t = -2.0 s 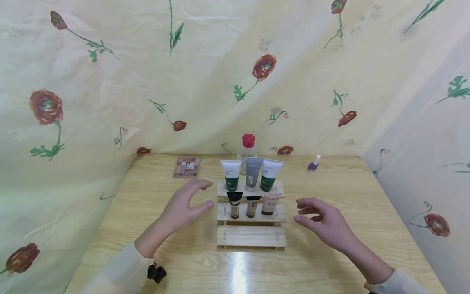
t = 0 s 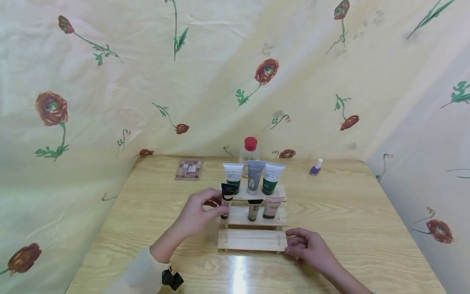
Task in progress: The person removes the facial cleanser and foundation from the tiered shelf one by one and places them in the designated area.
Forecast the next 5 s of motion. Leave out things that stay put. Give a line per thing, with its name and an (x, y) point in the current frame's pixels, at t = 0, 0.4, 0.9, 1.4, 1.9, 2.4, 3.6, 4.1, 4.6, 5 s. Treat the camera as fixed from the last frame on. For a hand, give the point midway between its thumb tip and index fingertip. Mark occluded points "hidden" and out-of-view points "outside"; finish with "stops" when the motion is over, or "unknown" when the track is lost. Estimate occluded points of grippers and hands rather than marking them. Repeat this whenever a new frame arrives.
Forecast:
slim black and beige striped foundation tube: (227, 200) (204, 192) (200, 199) (202, 202) (201, 205) stops
short tan foundation tube with black cap: (253, 210) (253, 210) (253, 210) (253, 210) (253, 210) (253, 210) (253, 210) (255, 210) (253, 210) (233, 207)
left hand: (235, 205) (212, 191) (207, 195) (209, 199) (209, 201) (207, 196) (260, 207) (262, 209) (260, 208) (239, 207)

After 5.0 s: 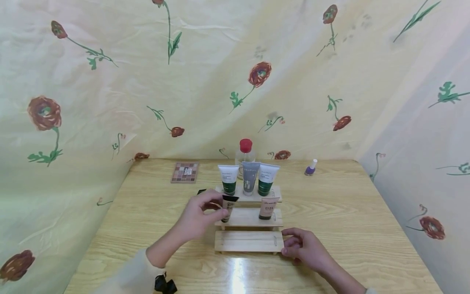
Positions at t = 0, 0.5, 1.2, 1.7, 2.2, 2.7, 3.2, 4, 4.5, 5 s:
short tan foundation tube with black cap: (228, 208) (186, 193) (182, 204) stops
left hand: (235, 208) (193, 189) (189, 199) (191, 201) (190, 201) (189, 198) (224, 191) (272, 207) (276, 208) (272, 211)

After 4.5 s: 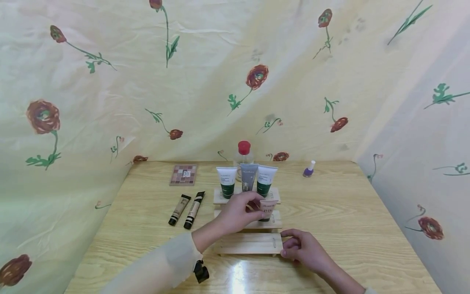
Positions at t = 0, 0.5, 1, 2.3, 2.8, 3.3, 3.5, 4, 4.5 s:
pink BB cream tube with black cap: (267, 210) (265, 213) (250, 213) (164, 202) (164, 206) (162, 208) stops
left hand: (274, 209) (271, 212) (255, 207) (171, 194) (171, 199) (168, 202) (168, 203) (173, 193) (211, 183)

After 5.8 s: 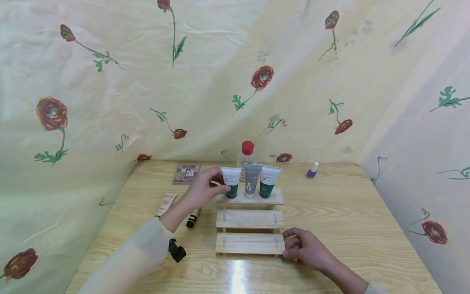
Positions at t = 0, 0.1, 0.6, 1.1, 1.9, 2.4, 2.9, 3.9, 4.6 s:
white and green facial cleanser tube: (231, 182) (231, 182) (207, 195) (190, 231) (183, 251) (181, 255) stops
left hand: (237, 183) (237, 182) (214, 195) (196, 227) (189, 244) (189, 248) (186, 248) (242, 186) (258, 181)

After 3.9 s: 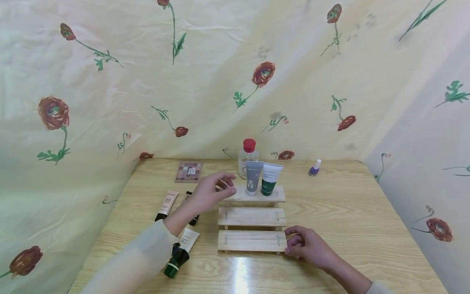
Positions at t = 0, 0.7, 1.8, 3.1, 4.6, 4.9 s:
gray facial cleanser tube: (253, 177) (253, 176) (225, 188) (161, 243) (162, 251) (160, 260)
left hand: (243, 184) (260, 179) (233, 187) (170, 237) (169, 242) (175, 220)

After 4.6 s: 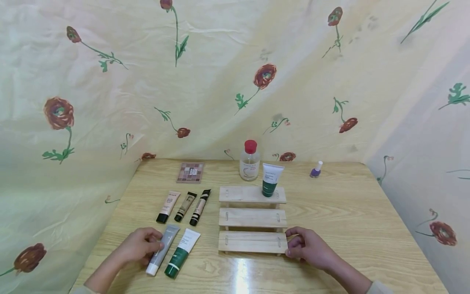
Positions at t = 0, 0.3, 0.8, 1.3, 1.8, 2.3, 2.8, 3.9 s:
white and green facial cleanser tube: (271, 180) (271, 180) (271, 180) (271, 180) (270, 180) (270, 180) (248, 174) (151, 231)
left hand: (170, 242) (176, 220) (232, 189) (271, 176) (276, 177) (275, 177) (254, 169) (161, 221)

